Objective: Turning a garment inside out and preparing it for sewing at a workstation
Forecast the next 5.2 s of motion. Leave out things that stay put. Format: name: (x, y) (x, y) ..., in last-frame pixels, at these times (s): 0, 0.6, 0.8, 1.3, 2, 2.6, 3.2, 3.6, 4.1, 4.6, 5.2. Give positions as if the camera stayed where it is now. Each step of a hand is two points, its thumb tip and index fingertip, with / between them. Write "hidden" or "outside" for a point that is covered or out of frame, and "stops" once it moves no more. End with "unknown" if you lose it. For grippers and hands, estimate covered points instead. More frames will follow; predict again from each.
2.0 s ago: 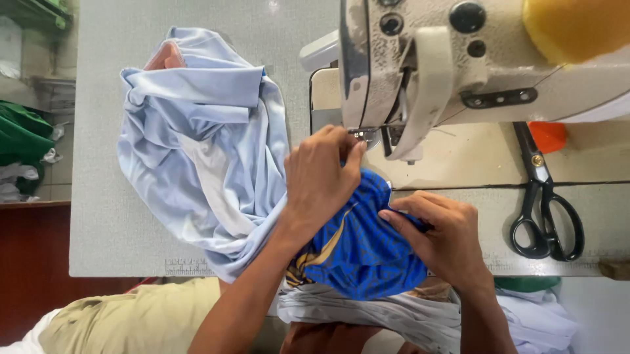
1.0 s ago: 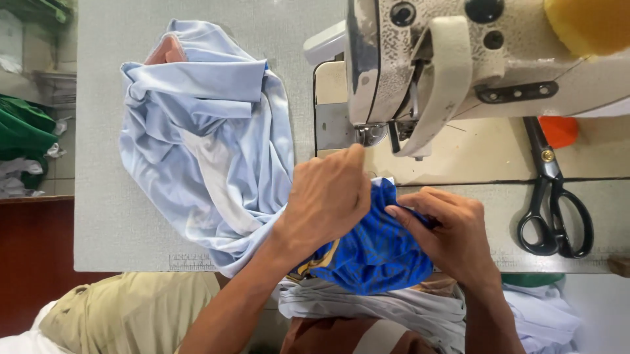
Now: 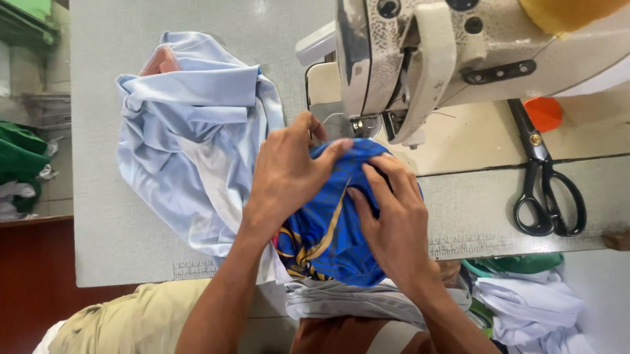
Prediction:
blue and gold jersey with pale inside: (333, 216) (351, 221) (358, 220) (358, 220) (360, 212) (362, 211) (362, 211) (359, 211) (354, 211) (357, 207) (356, 194)
left hand: (348, 141)/(321, 143) (345, 190)/(360, 162) (353, 191)/(359, 151) (354, 190)/(353, 144) (354, 182)/(353, 137) (353, 181)/(349, 137) (353, 177)/(348, 132) (352, 179)/(355, 139) (343, 188)/(358, 159) (342, 182)/(355, 155) (342, 167)/(353, 139)
right hand: (353, 187)/(362, 164) (373, 216)/(365, 167) (377, 205)/(359, 158) (363, 187)/(360, 149) (372, 184)/(363, 148) (381, 194)/(363, 158) (437, 177)/(372, 179) (371, 180)/(360, 139) (375, 187)/(356, 156) (443, 173)/(379, 182) (387, 174)/(367, 142)

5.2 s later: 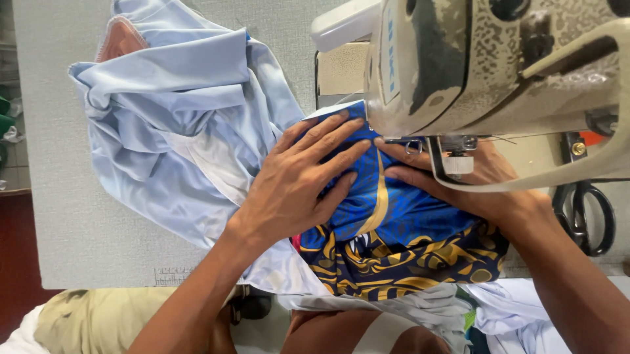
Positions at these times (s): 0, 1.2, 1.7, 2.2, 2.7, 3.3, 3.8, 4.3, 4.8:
blue and gold jersey with pale inside: (366, 202) (363, 245) (347, 234) (364, 241) (369, 241) (367, 232) (363, 221) (354, 201) (347, 207)
left hand: (355, 173)/(371, 140) (366, 208)/(357, 185) (291, 192)/(268, 161) (377, 205)/(339, 195) (369, 214)/(383, 182) (365, 207)/(375, 180) (362, 194)/(374, 167) (358, 170)/(368, 138) (322, 228)/(281, 139)
right hand: (401, 177)/(380, 138) (391, 234)/(377, 197) (396, 239)/(380, 215) (393, 228)/(396, 219) (388, 215)/(382, 193) (389, 215)/(380, 188) (387, 203)/(378, 177) (415, 194)/(378, 169) (377, 228)/(375, 211)

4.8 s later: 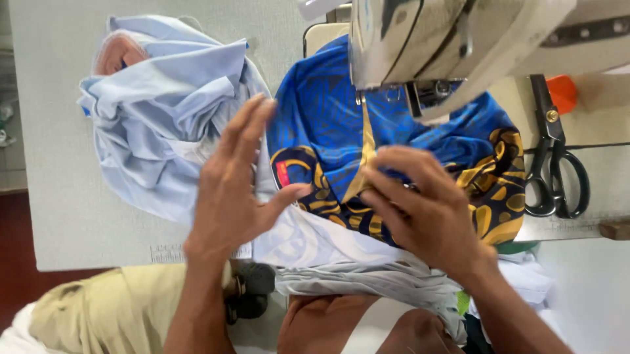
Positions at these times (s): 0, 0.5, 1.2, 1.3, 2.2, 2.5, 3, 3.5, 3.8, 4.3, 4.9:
blue and gold jersey with pale inside: (335, 172) (334, 222) (358, 219) (360, 215) (358, 222) (361, 218) (357, 222) (360, 212) (355, 208) (351, 191) (354, 171)
left hand: (311, 190)/(270, 104) (307, 203)/(306, 209) (362, 204)/(355, 189) (348, 202)/(340, 184) (336, 170)/(314, 192) (372, 175)/(330, 177) (372, 197)/(374, 153) (355, 197)/(363, 163) (355, 192)/(361, 160) (351, 170)/(358, 140) (342, 142)/(351, 109)
right hand: (364, 192)/(361, 174) (378, 231)/(379, 217) (406, 193)/(427, 203) (417, 194)/(429, 190) (385, 203)/(369, 175) (395, 208)/(373, 191) (378, 194)/(368, 164) (379, 200)/(363, 174) (378, 197)/(362, 169) (379, 178)/(361, 149) (408, 157)/(361, 144)

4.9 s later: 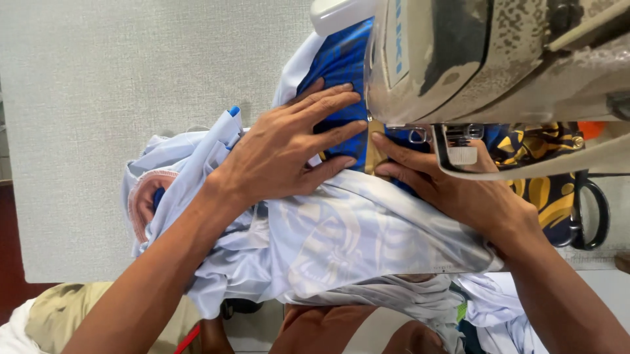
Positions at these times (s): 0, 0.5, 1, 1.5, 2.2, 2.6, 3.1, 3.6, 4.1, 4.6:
blue and gold jersey with pale inside: (364, 187) (371, 201) (372, 225) (389, 230) (386, 218) (391, 248) (382, 230) (386, 219) (383, 209) (378, 194)
left hand: (355, 160)/(366, 125) (376, 247)/(375, 196) (373, 195)/(338, 183) (360, 217)/(358, 231) (391, 234)/(368, 221) (372, 208)/(393, 190) (383, 205)/(352, 197) (378, 221)/(385, 191) (375, 212)/(378, 185) (372, 186)/(374, 158)
right hand: (421, 172)/(372, 156) (411, 185)/(374, 176) (392, 201)/(389, 191) (399, 270)/(401, 234) (388, 197)/(395, 178) (385, 224)/(376, 208) (386, 213)/(386, 193) (392, 224)/(380, 195) (390, 219)/(381, 189) (389, 191)/(379, 162)

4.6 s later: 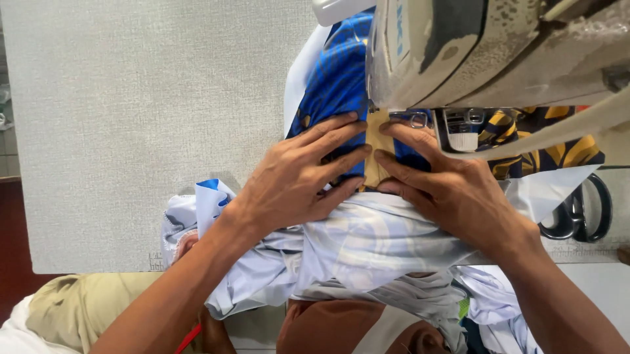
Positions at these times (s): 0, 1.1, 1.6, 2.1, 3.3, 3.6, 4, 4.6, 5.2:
blue and gold jersey with pale inside: (372, 187) (327, 197) (369, 184) (371, 194) (389, 188) (383, 200) (384, 196) (385, 189) (383, 182)
left hand: (366, 178)/(369, 151) (259, 285)/(220, 259) (310, 313)/(320, 228) (335, 170)/(347, 172) (399, 208)/(387, 182) (368, 233)/(364, 266) (389, 170)/(359, 182) (390, 199)/(396, 159) (381, 202)/(383, 166)
right hand: (384, 184)/(373, 155) (386, 150)/(374, 142) (399, 164)/(402, 145) (394, 232)/(392, 215) (398, 192)/(411, 195) (388, 200)/(394, 179) (396, 207)/(385, 191) (395, 195)/(384, 172) (391, 201)/(382, 171)

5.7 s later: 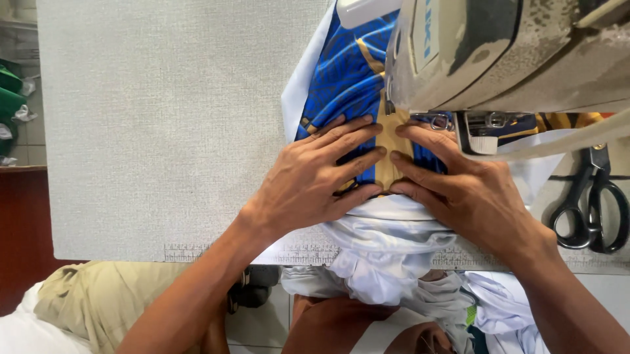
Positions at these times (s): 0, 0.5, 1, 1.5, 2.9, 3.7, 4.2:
blue and gold jersey with pale inside: (390, 172) (383, 157) (384, 176) (373, 182) (388, 196) (401, 200) (398, 195)
left hand: (384, 186)/(384, 152) (380, 163)/(379, 128) (372, 150)/(384, 128) (362, 191)/(354, 185) (358, 217)/(354, 200) (370, 215)/(352, 218) (347, 203)/(347, 172)
right hand: (400, 187)/(389, 158) (473, 188)/(395, 161) (404, 167)/(389, 149) (396, 260)/(393, 208) (393, 277)/(395, 222) (417, 266)/(466, 239) (410, 267)/(430, 233)

